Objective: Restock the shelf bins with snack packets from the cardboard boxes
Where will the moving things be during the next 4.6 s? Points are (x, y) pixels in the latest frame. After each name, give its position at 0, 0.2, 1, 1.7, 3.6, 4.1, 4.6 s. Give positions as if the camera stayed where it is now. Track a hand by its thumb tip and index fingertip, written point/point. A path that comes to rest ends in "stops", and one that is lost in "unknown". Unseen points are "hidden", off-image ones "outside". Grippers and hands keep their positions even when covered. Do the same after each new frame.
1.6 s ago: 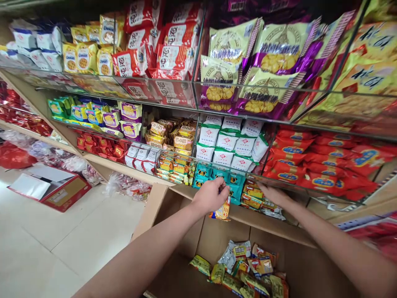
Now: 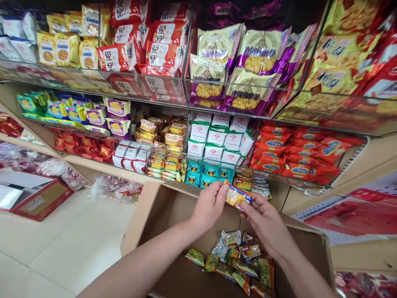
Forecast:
orange and blue cracker packet: (238, 198) (237, 205) (249, 231) (250, 233) hidden hidden hidden
left hand: (227, 186)/(229, 194) (224, 193)/(227, 202) (233, 217)/(235, 217) (257, 242)/(251, 231) (209, 188)/(205, 193) (209, 189)/(206, 193) (210, 188)/(205, 190)
right hand: (243, 201)/(241, 193) (252, 206)/(243, 204) (271, 232)/(257, 232) (251, 261)/(261, 227) unknown

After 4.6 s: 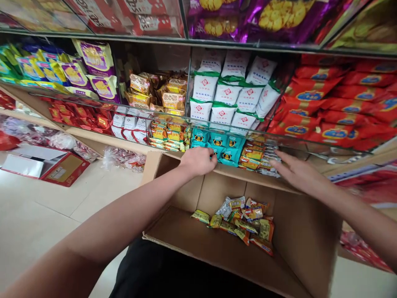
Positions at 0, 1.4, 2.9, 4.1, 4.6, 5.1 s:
orange and blue cracker packet: (252, 214) (255, 237) (255, 232) hidden hidden hidden
left hand: (214, 156)/(209, 159) (255, 219)/(242, 228) (250, 227)/(250, 206) (214, 159)/(211, 163) stops
right hand: (272, 163)/(275, 154) (288, 244)/(271, 244) (260, 248)/(259, 231) (255, 134)/(253, 136) unknown

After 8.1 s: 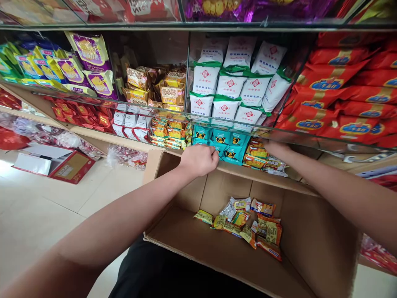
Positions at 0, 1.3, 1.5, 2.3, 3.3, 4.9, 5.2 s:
orange and blue cracker packet: (263, 207) (263, 207) (263, 207) (259, 207) (269, 241) (260, 142) (259, 142)
left hand: (217, 153)/(211, 159) (215, 154)/(210, 160) (216, 154)/(210, 160) (216, 155)/(210, 159) (256, 212)/(245, 231) (232, 158)/(224, 161) (232, 158)/(224, 161)

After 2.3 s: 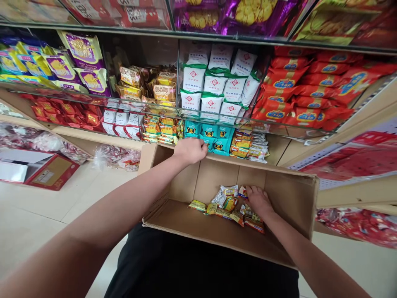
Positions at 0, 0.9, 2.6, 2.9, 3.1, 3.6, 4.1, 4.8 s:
orange and blue cracker packet: (245, 192) (248, 205) (243, 135) (242, 135) (242, 135) (244, 132) (244, 132) hidden
orange and blue cracker packet: (254, 224) (254, 224) (254, 224) (254, 224) (254, 224) (254, 224) (240, 220) (235, 216)
left hand: (205, 145)/(200, 150) (238, 183)/(230, 201) (218, 146)/(212, 151) (218, 147)/(212, 151) (218, 147)/(212, 151) (218, 147)/(212, 150) (218, 149)/(213, 151) (236, 203)/(232, 212)
right hand: (247, 198)/(245, 187) (269, 204)/(258, 208) (242, 136)/(244, 135) (243, 133)/(242, 134) (243, 135)/(244, 134) (262, 153)/(261, 145) (234, 218)/(232, 209) (244, 209)/(238, 206)

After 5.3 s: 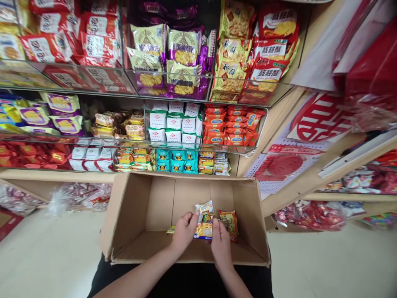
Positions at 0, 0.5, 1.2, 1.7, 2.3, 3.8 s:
orange and blue cracker packet: (204, 229) (203, 228) (203, 221) (204, 215) (207, 223) (220, 219)
left hand: (200, 212)/(196, 224) (195, 204)/(187, 219) (192, 195)/(188, 208) (196, 198)/(196, 206) (199, 204)/(192, 215) (200, 196)/(198, 203)
right hand: (215, 220)/(208, 226) (216, 219)/(210, 225) (210, 220)/(208, 214) (211, 218)/(208, 212) (209, 225)/(208, 219) (221, 223)/(222, 217)

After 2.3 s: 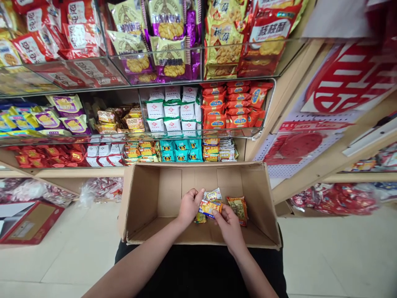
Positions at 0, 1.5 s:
orange and blue cracker packet: (211, 208) (223, 203)
left hand: (204, 190)/(197, 201) (204, 182)/(202, 189)
right hand: (214, 210)/(213, 204) (226, 208)/(228, 202)

